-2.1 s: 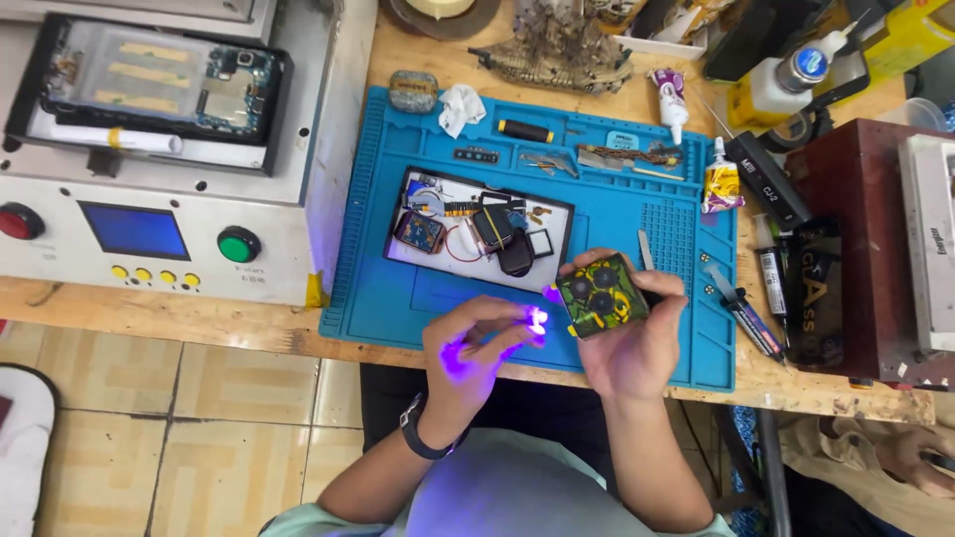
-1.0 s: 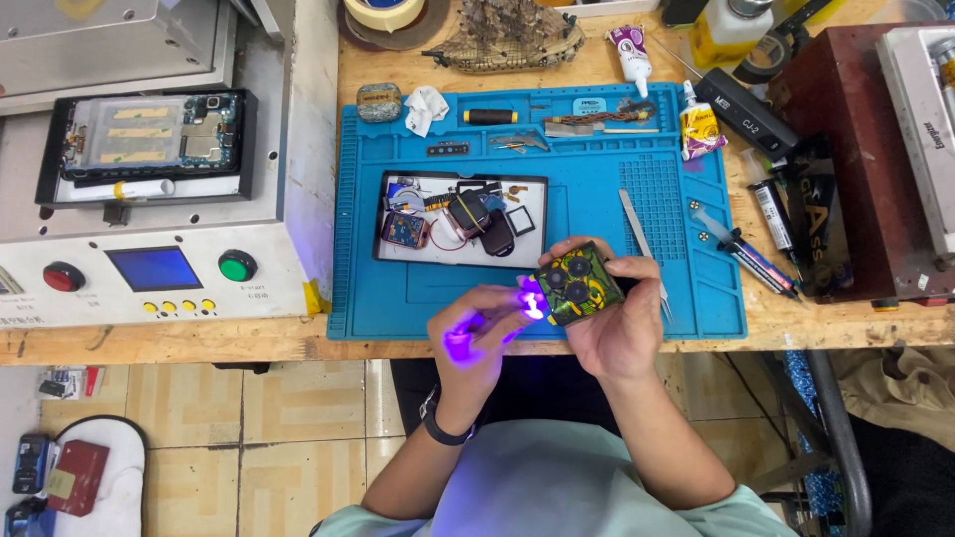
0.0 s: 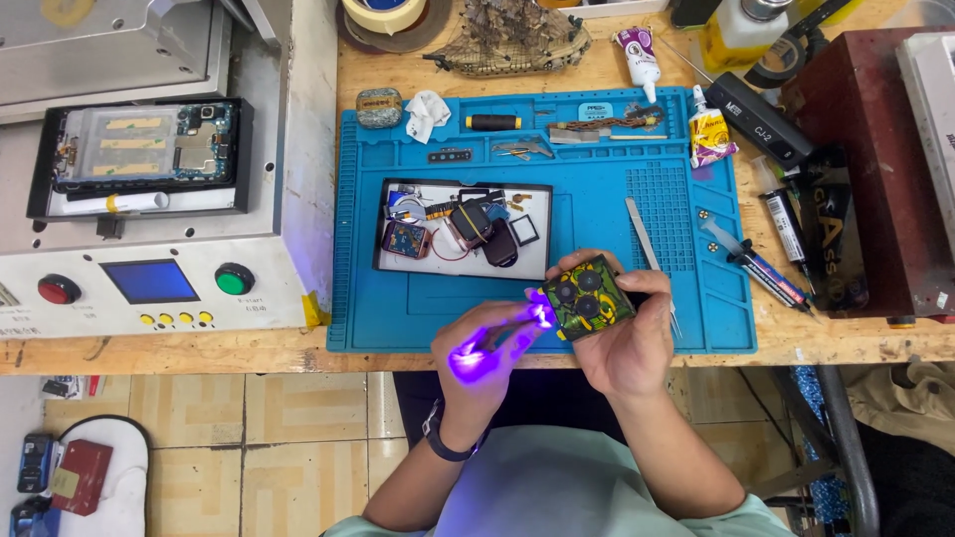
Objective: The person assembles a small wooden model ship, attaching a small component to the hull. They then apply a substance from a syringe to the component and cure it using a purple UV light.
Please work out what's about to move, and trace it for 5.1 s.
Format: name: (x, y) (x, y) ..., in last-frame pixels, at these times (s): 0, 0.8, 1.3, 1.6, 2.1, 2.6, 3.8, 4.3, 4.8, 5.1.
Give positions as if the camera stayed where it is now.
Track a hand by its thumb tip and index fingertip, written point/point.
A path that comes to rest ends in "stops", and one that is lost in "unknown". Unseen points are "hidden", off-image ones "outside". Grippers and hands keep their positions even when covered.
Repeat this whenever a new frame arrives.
right hand: (667, 302)/(626, 285) (666, 300)/(626, 289) (667, 301)/(627, 290) (667, 301)/(626, 290) (666, 301)/(625, 290) (664, 303)/(623, 289) (649, 309)/(621, 294) stops

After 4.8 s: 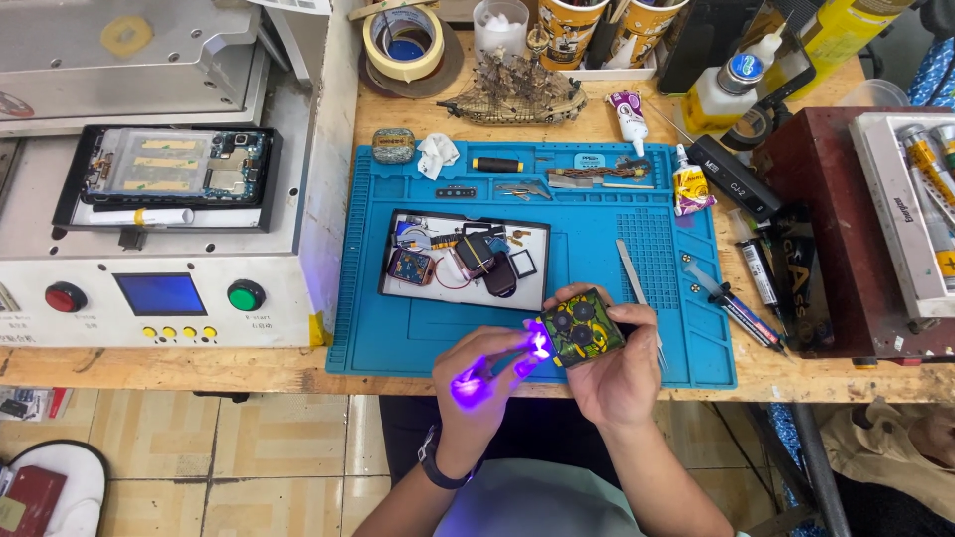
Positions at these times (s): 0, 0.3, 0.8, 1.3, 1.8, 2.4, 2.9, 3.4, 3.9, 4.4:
right hand: (639, 330)/(615, 317) (639, 328)/(615, 317) (642, 327)/(616, 318) (644, 327)/(615, 320) (642, 328)/(616, 321) (651, 337)/(615, 324) (653, 339)/(618, 325) (652, 341)/(620, 328) (654, 350)/(620, 337) (652, 351)/(619, 341)

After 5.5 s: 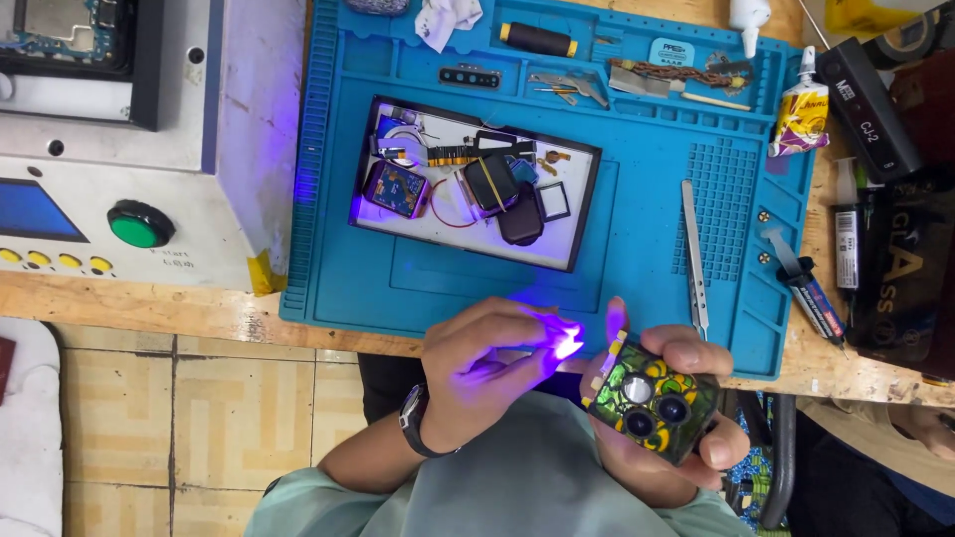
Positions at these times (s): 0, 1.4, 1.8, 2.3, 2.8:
small purple UV light: (534, 349) (527, 371) (528, 399) (447, 465) (441, 454)
green and yellow camouflage boxy device: (651, 398) (648, 400) (643, 485) (591, 478) (601, 373)
left hand: (572, 354)/(556, 335) (560, 365)/(554, 358) (569, 402)/(562, 387) (487, 476)/(477, 458) (479, 453)/(480, 441)
right hand: (713, 480)/(703, 449) (709, 464)/(711, 427) (711, 524)/(712, 498) (661, 523)/(647, 500) (658, 449)/(663, 363)

